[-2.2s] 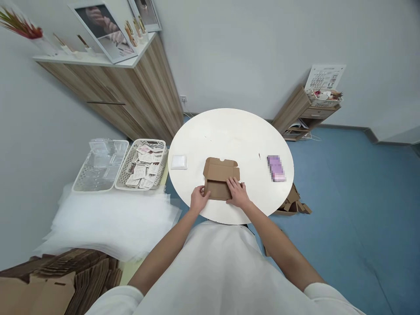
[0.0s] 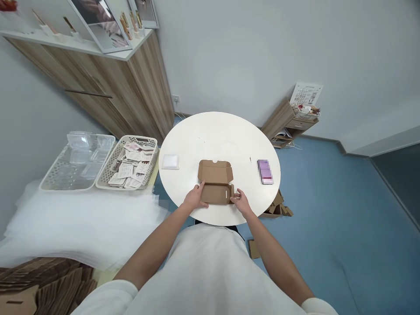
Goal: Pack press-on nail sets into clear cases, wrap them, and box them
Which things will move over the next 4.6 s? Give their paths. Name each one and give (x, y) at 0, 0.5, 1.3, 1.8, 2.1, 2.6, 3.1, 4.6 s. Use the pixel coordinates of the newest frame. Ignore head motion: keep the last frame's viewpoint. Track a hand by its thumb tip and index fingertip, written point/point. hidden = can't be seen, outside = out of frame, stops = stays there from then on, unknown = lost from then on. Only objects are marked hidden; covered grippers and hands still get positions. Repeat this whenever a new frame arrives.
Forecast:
brown cardboard mailer box: (216, 182) (222, 183) (226, 184) (231, 178) (233, 176) (233, 176) (235, 171) (235, 171)
white foam-wrapped nail case: (171, 162) (171, 162) (171, 162) (171, 162) (171, 162) (171, 162) (171, 162) (240, 179)
left hand: (208, 208)/(204, 181) (216, 211)/(211, 185) (224, 207)/(216, 185) (230, 197)/(219, 179) (231, 195)/(219, 180) (229, 196)/(216, 182) (174, 172)/(165, 169) (238, 186)/(236, 180)
right hand: (232, 197)/(238, 189) (234, 197)/(235, 194) (241, 197)/(239, 191) (249, 193)/(245, 184) (250, 189)/(246, 182) (250, 187)/(253, 180) (197, 174)/(198, 171) (247, 182)/(247, 179)

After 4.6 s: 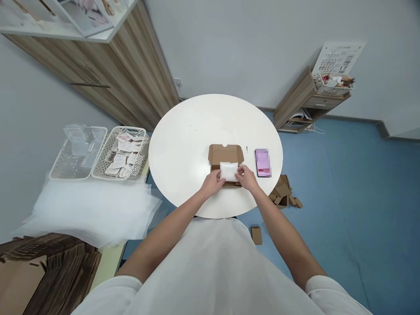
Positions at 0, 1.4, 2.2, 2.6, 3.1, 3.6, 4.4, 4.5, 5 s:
brown cardboard mailer box: (225, 161) (226, 168) (226, 170) (227, 172) (230, 183) (229, 175) (227, 172) stops
white foam-wrapped nail case: (229, 171) (226, 181) (226, 181) (226, 181) (226, 181) (225, 185) (225, 186) (227, 186) (225, 183)
left hand: (224, 180)/(224, 173) (208, 166)/(204, 164) (204, 165)/(209, 165) (202, 163)/(212, 165) (204, 172)/(213, 172) (215, 170)/(214, 166) (213, 160)/(213, 163) (211, 156)/(215, 163) (203, 155)/(213, 161)

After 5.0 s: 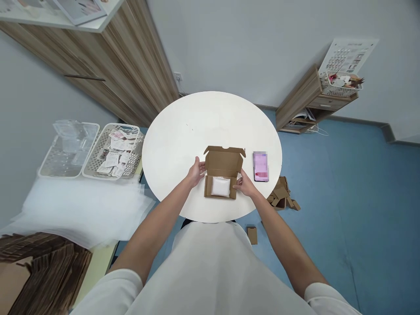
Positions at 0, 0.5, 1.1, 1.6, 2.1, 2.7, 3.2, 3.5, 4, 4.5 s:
brown cardboard mailer box: (222, 173) (220, 179) (220, 185) (220, 189) (220, 189) (222, 191) (223, 193) (221, 195) (220, 196) (218, 192)
white foam-wrapped nail case: (220, 186) (220, 189) (221, 191) (221, 195) (222, 195) (223, 195) (225, 197) (224, 202) hidden hidden
left hand: (198, 157)/(209, 163) (196, 162)/(206, 171) (203, 174)/(207, 178) (204, 187)/(206, 183) (202, 187)/(205, 185) (204, 191)/(205, 186) (206, 196)/(207, 190) (208, 203)/(208, 193) (214, 216)/(209, 194) (210, 210)/(207, 188)
right hand: (235, 187)/(237, 166) (236, 185)/(233, 170) (235, 186)/(232, 175) (236, 189)/(232, 183) (237, 186)/(232, 180) (237, 186)/(232, 182) (236, 185)/(231, 180) (238, 194)/(232, 179) (233, 203)/(231, 185) (230, 201)/(229, 181)

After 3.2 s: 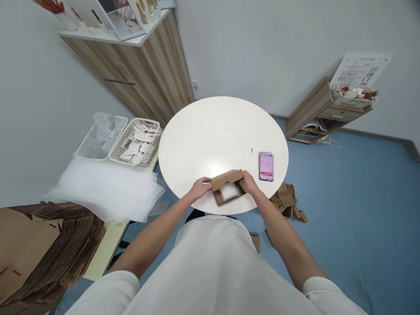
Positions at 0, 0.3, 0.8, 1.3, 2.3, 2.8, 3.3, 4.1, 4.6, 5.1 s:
brown cardboard mailer box: (228, 186) (226, 188) (224, 188) (223, 184) (222, 175) (223, 173) (219, 175) (218, 169) stops
white foam-wrapped nail case: (229, 192) (228, 197) hidden hidden hidden (221, 178) stops
left hand: (212, 185)/(213, 182) (213, 193)/(214, 185) (218, 207)/(215, 186) (215, 201)/(214, 180) (212, 189)/(213, 168) (212, 189)/(213, 165) (210, 167)/(209, 166) (206, 162)/(205, 162) (204, 161)/(205, 158) (204, 161)/(205, 158)
right hand: (241, 181)/(236, 176) (242, 188)/(237, 174) (236, 196)/(236, 179) (234, 194)/(234, 175) (231, 184)/(232, 168) (234, 175)/(235, 163) (233, 177)/(233, 166) (234, 175)/(233, 166) (232, 175)/(235, 166) (235, 180)/(232, 169)

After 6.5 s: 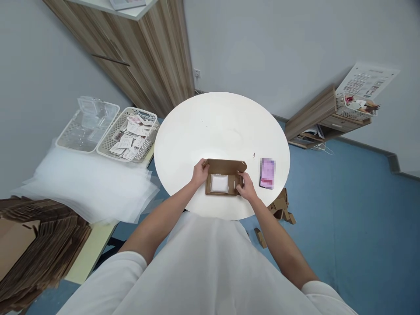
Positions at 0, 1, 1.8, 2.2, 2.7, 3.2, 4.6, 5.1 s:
white foam-wrapped nail case: (219, 183) (216, 186) (218, 195) (218, 195) (218, 195) (209, 190) (215, 192) (216, 194)
left hand: (208, 165)/(210, 164) (207, 168)/(207, 168) (207, 173)/(196, 159) (227, 186)/(234, 176) (226, 186)/(235, 177) (226, 190)/(233, 184) (212, 201)/(199, 173) (210, 203)/(214, 176)
right hand: (240, 186)/(238, 174) (234, 186)/(239, 176) (243, 188)/(244, 179) (242, 188)/(241, 183) (240, 188)/(240, 183) (234, 201)/(241, 191) (237, 179)/(235, 178) (235, 179)/(234, 179)

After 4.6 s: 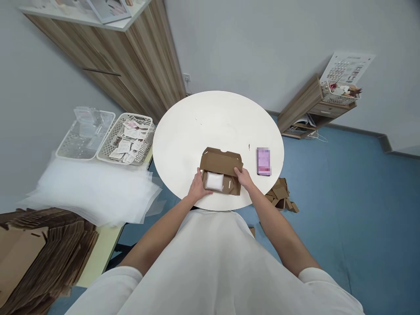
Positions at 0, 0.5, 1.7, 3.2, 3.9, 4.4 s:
left hand: (213, 193)/(198, 168) (211, 195)/(213, 169) (218, 195)/(217, 170) (218, 198)/(216, 170) (204, 169)/(201, 167) (205, 178)/(205, 171)
right hand: (235, 169)/(233, 169) (233, 170)/(232, 170) (230, 183)/(232, 180) (232, 182)/(230, 173) stops

